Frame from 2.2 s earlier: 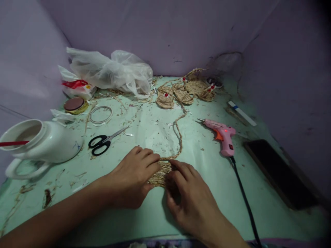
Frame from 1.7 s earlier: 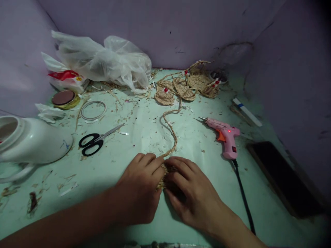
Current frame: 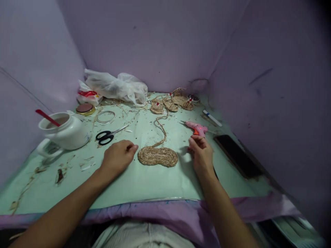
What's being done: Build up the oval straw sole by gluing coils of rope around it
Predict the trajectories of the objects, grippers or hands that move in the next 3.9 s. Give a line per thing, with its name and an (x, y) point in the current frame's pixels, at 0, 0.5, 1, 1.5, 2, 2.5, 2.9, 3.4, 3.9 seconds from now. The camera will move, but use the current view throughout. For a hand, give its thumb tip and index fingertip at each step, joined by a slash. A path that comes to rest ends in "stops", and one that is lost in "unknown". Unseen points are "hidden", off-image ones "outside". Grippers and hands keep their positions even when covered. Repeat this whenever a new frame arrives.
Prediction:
oval straw sole: (158, 156) (156, 157) (165, 134) (172, 133) (168, 133) (167, 133) (179, 131) (165, 134) (163, 133)
braided straw rope: (162, 130) (160, 129) (155, 120) (155, 122) (153, 122) (152, 123) (158, 124) (151, 120) (150, 120)
left hand: (135, 145)/(134, 151) (147, 155)/(145, 151) unknown
right hand: (188, 137)/(188, 134) (173, 147)/(171, 143) (169, 136)/(165, 132) (175, 132)/(171, 127) (171, 135)/(167, 130) (171, 136)/(167, 132) (181, 133)/(174, 129) (169, 138)/(163, 135) (164, 149)/(162, 136)

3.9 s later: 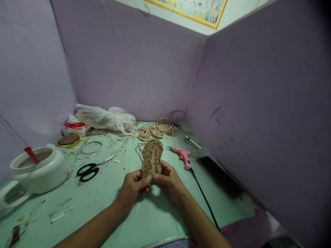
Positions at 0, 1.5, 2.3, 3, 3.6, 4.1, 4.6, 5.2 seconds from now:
oval straw sole: (152, 161) (141, 206) (145, 189) (144, 191) (144, 188) (142, 187) (144, 186) (140, 184)
pink hot glue gun: (184, 154) (184, 154) (184, 154) (188, 158) (186, 161) (174, 161) (171, 162) (162, 160)
braided straw rope: (139, 148) (141, 168) (143, 165) (143, 164) (144, 161) (143, 158) (143, 159) (140, 158)
left hand: (154, 176)/(150, 180) (131, 221)/(124, 211) (129, 196)/(129, 202) (128, 198)/(130, 203) (129, 195)/(130, 199) (131, 189)/(130, 195) (130, 191)/(130, 197) (127, 188)/(128, 193)
right hand: (154, 177)/(151, 164) (149, 197)/(153, 186) (189, 159)/(191, 158) (190, 167)/(191, 167) (187, 172)/(186, 168) (174, 166)/(173, 165) unknown

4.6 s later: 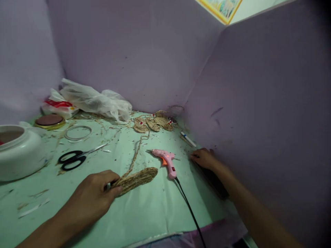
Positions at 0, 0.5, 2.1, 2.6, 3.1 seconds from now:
oval straw sole: (134, 180) (131, 180) (126, 144) stops
pink hot glue gun: (167, 158) (157, 155) (163, 133) stops
braided straw rope: (137, 152) (132, 151) (122, 132) stops
left hand: (119, 186)/(118, 192) (115, 183)/(116, 189) (115, 146)/(116, 148) stops

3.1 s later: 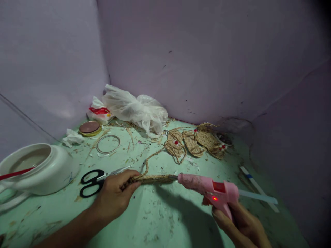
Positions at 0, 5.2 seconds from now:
oval straw sole: (151, 179) (144, 229)
braided straw rope: (149, 159) (147, 180)
left hand: (138, 181)/(140, 181) (122, 245)/outside

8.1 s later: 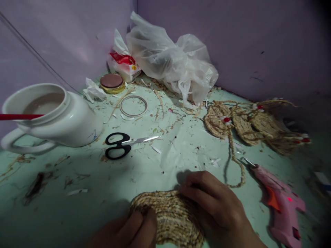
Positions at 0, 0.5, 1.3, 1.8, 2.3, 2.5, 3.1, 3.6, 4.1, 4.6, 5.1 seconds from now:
oval straw sole: (168, 216) (167, 219) (166, 217) (169, 216) (172, 218) (173, 220) (165, 222) (156, 216) (161, 220) (174, 224) (178, 225)
braided straw rope: (238, 162) (236, 163) (239, 172) stops
right hand: (190, 193)/(178, 192) (195, 205)/(177, 200) (173, 247)/(174, 206) (176, 236)/(175, 206) (179, 235)/(174, 205) (177, 237)/(173, 207) (181, 232)/(172, 192) (176, 240)/(162, 198) (179, 240)/(164, 197) (184, 242)/(190, 192) (223, 220)/(198, 209)

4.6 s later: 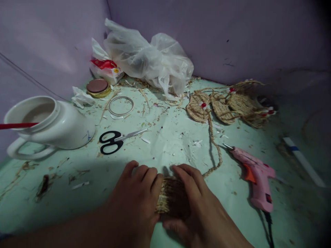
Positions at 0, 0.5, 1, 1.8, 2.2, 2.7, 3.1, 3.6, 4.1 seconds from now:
oval straw sole: (165, 196) (168, 196) (169, 197) (172, 180) (176, 173) (174, 173) (170, 171) stops
left hand: (153, 206)/(163, 187) (152, 202)/(166, 183) (152, 203)/(164, 189) (162, 191)/(164, 176) (166, 183)/(169, 162) (163, 183)/(166, 165) (164, 180)/(166, 168) (167, 182)/(167, 173) (167, 183)/(168, 174)
right hand: (175, 208)/(175, 168) (202, 185)/(183, 181) (187, 201)/(183, 183) (188, 197)/(184, 167) (190, 189)/(193, 162) (188, 191)/(191, 159) (176, 184)/(169, 177) stops

